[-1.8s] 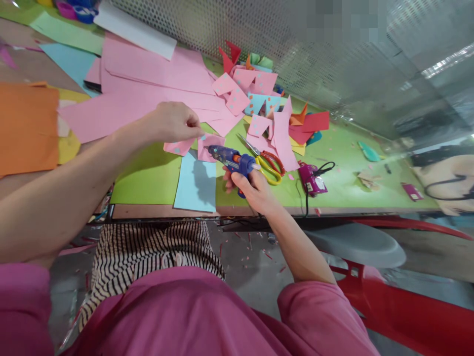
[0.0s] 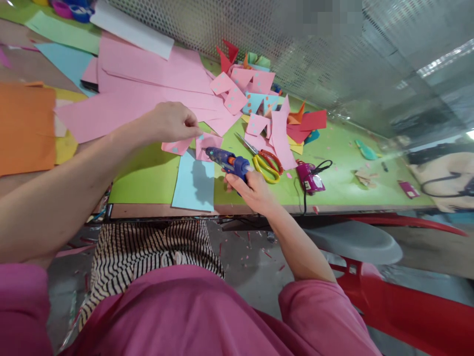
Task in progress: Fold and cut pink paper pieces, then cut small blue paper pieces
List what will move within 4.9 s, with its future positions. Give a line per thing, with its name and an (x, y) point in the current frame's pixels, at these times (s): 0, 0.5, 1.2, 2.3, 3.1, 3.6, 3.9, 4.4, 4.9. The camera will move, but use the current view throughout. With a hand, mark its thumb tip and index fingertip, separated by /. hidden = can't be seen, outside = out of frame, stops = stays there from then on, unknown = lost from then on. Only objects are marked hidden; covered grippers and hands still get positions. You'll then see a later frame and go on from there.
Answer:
blue hot glue gun: (232, 164) (232, 165) (267, 159) (234, 161) (231, 163) (269, 157) (263, 158) stops
right hand: (224, 174)/(225, 176) (224, 175)/(225, 178) (258, 171)/(265, 162) (229, 171)/(226, 175) (226, 172)/(225, 176) (259, 170)/(267, 161) (261, 168)/(266, 160) (228, 165)/(227, 166) (229, 164)/(232, 167)

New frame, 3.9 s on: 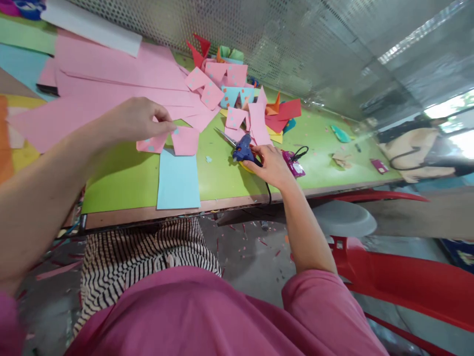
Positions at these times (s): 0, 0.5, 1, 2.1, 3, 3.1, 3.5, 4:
small blue paper dot: (209, 159) (209, 159) (209, 158) (182, 148) (186, 144) (185, 144) stops
right hand: (243, 160)/(247, 151) (210, 160)/(209, 161) (211, 159)/(214, 161) (183, 147)/(185, 152) (195, 155)/(185, 148) (197, 156)/(183, 147) (194, 159)/(179, 146) (192, 159)/(179, 145)

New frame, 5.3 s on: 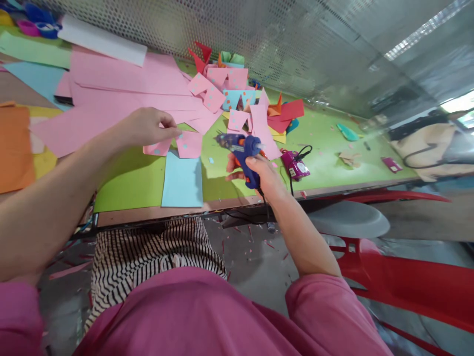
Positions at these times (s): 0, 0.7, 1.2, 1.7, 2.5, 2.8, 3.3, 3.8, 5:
blue hot glue gun: (244, 150) (231, 160) (220, 157) (218, 158) (213, 159) stops
left hand: (180, 132)/(173, 137) (179, 138)/(172, 138) (180, 142)/(168, 141) (180, 134)/(173, 143) (176, 136)/(161, 140) (177, 137)/(162, 140) (176, 138)/(163, 142) (177, 137)/(167, 143) (176, 138)/(163, 141)
right hand: (242, 156)/(230, 158) (230, 167)/(219, 167) (220, 165)/(210, 169) (218, 167)/(209, 171) (215, 167)/(203, 171) (215, 166)/(206, 174) (213, 167)/(205, 172) (214, 166)/(205, 173) (214, 167)/(207, 175)

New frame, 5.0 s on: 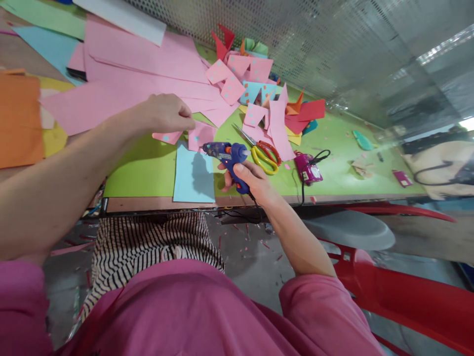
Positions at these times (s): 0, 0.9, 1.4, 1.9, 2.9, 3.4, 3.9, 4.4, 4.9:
blue hot glue gun: (231, 155) (231, 156) (232, 155) (261, 143) (264, 147) stops
small blue paper dot: hidden hidden hidden (225, 156) (225, 156) (224, 157) (226, 156) (217, 151) (202, 147)
right hand: (232, 163)/(220, 171) (232, 165)/(219, 171) (232, 163)/(219, 170) (252, 158)/(254, 151) (224, 158)/(226, 160) (225, 157)/(225, 155) (225, 152)/(230, 149) (218, 152)/(216, 149) (202, 148)/(199, 147)

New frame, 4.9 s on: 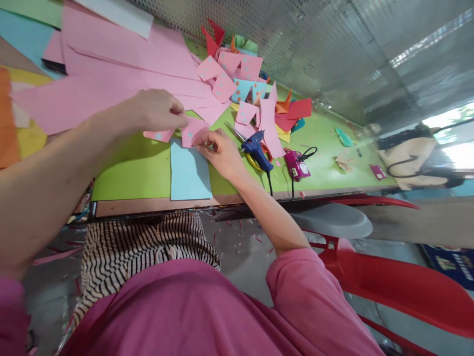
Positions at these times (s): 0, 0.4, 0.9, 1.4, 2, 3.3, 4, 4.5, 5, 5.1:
pink paper cutout with blue dots: (180, 130) (180, 130) (180, 130) (180, 129) (180, 129) (186, 124) (187, 124) (186, 122) stops
left hand: (182, 123)/(171, 124) (184, 123)/(173, 128) (185, 124)/(173, 129) (184, 124)/(171, 130) (185, 123)/(174, 130) (191, 116)/(181, 126) (191, 116)/(181, 127) (191, 116)/(182, 126) (195, 112)/(183, 122) (196, 113)/(183, 122)
right hand: (196, 146)/(193, 145) (193, 143)/(191, 144) (205, 152)/(199, 147) (193, 161)/(192, 147) (206, 146)/(208, 140) (201, 133)/(214, 125) (198, 134)/(212, 125) (199, 132)/(212, 124) (204, 132)/(219, 120) (199, 132)/(216, 115)

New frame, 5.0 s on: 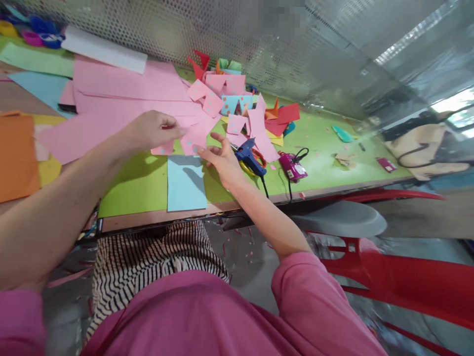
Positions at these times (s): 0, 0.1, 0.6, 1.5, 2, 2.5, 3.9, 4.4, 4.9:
pink paper cutout with blue dots: (180, 138) (179, 138) (181, 141) (185, 122) (211, 119) (231, 117) (233, 113) stops
large pink paper sheet: (131, 80) (131, 80) (131, 80) (131, 80) (131, 80) (131, 80) (131, 80) (131, 80) (141, 73)
left hand: (185, 132)/(176, 140) (186, 132)/(176, 140) (187, 134)/(176, 142) (167, 92)/(170, 99) (160, 99)/(159, 107) (108, 81)/(116, 97) (154, 134)/(158, 140) (114, 92)/(116, 100) (126, 106)/(119, 93)
right hand: (194, 148)/(208, 135) (189, 148)/(206, 131) (189, 149)/(202, 134) (212, 124)/(212, 123) unknown

